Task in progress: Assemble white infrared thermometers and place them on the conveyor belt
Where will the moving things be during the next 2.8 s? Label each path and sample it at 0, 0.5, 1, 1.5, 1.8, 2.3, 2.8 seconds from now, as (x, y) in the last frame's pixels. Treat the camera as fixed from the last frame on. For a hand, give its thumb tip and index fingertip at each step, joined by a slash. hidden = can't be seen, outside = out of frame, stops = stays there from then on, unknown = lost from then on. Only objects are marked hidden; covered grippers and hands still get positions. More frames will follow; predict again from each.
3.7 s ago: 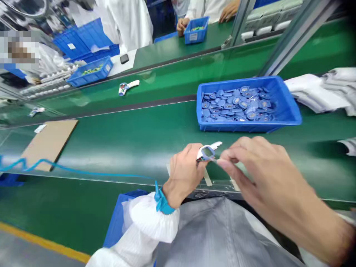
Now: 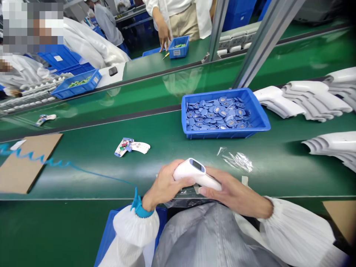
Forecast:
white infrared thermometer body: (197, 173) (192, 173) (195, 170) (177, 164) (177, 155) (184, 145) (187, 151)
white thermometer cover shell: (195, 175) (193, 172) (195, 170) (176, 166) (179, 156) (185, 147) (187, 152)
small blue end cap: hidden hidden hidden hidden hidden (192, 138) (197, 146)
left hand: (195, 177)/(190, 164) (199, 175)/(196, 166) (209, 176)/(198, 167) (177, 172)/(172, 166) (173, 163)/(171, 159) (190, 151)/(184, 149) (194, 156)/(192, 151)

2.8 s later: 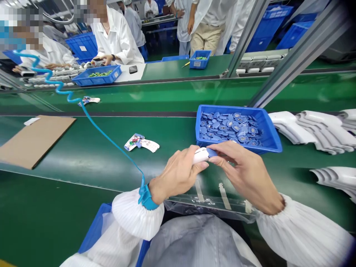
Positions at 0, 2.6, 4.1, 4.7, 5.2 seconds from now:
white infrared thermometer body: (200, 156) (198, 93) stops
white infrared thermometer body: (141, 143) (160, 151) (212, 170) (199, 171) (192, 181)
white thermometer cover shell: hidden hidden hidden (196, 173) (193, 181)
left hand: (205, 162)/(203, 157) (159, 153)/(154, 152) (210, 166)/(211, 167) (211, 182)/(205, 169) (200, 179)/(200, 171)
right hand: (210, 157)/(205, 150) (207, 173)/(203, 167) unknown

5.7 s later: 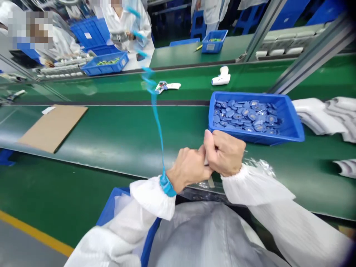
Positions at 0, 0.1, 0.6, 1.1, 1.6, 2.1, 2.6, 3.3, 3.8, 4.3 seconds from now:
white infrared thermometer body: (206, 162) (207, 158) (189, 150) (187, 136) (206, 141) (214, 152) (209, 160) (190, 155) (193, 76) (203, 76)
white infrared thermometer body: (167, 87) (167, 87) (167, 87) (167, 87) (167, 87) (167, 87) (167, 87) (167, 87) (167, 87) (321, 40)
white thermometer cover shell: (206, 160) (206, 159) (186, 153) (187, 139) (205, 144) (213, 153) (207, 160) (186, 157) hidden hidden
left hand: (211, 167)/(206, 160) (216, 165)/(209, 157) (186, 160)/(184, 152) (191, 145)/(186, 142) (210, 149)/(207, 147) (209, 149)/(207, 152) (200, 144)/(196, 154) (178, 132)/(173, 142) (212, 86)/(205, 86) (238, 69)/(237, 73)
right hand: (208, 134)/(213, 156) (215, 131)/(216, 151) (217, 119)/(214, 124) (220, 117)/(216, 114) (214, 141)/(209, 136) (224, 154)/(218, 150) (217, 159)/(215, 169) (224, 162)/(217, 159) (268, 170)/(269, 162) (251, 156)/(243, 154)

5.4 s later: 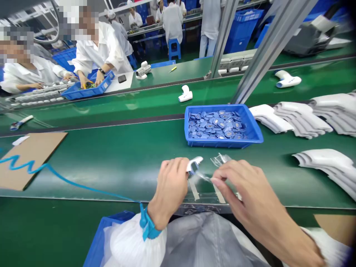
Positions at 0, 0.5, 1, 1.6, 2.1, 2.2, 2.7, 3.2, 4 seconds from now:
white infrared thermometer body: (194, 166) (195, 169) (201, 167) (197, 171) (191, 188) (191, 183) (188, 175) (174, 158) (171, 168)
white thermometer cover shell: (328, 158) (277, 165) (234, 171) (195, 174) (194, 181) (193, 182) (188, 175) (175, 159) (171, 168)
left hand: (186, 169)/(192, 169) (195, 166)/(192, 164) (200, 158)/(206, 163) (206, 181)/(199, 167) (200, 188)/(200, 187) (202, 185)/(199, 181) (188, 183)/(181, 181) (175, 164)/(170, 160) (177, 159)/(174, 162)

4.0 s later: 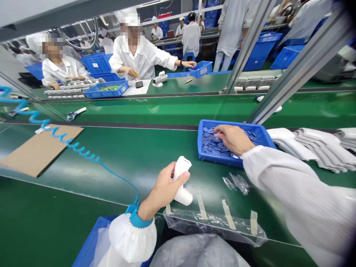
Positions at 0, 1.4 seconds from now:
white infrared thermometer body: (182, 180) (201, 172)
white thermometer cover shell: (182, 180) (201, 174)
left hand: (190, 172)/(185, 174) (203, 179)/(203, 163)
right hand: (216, 134)/(213, 136) (213, 171)/(199, 159)

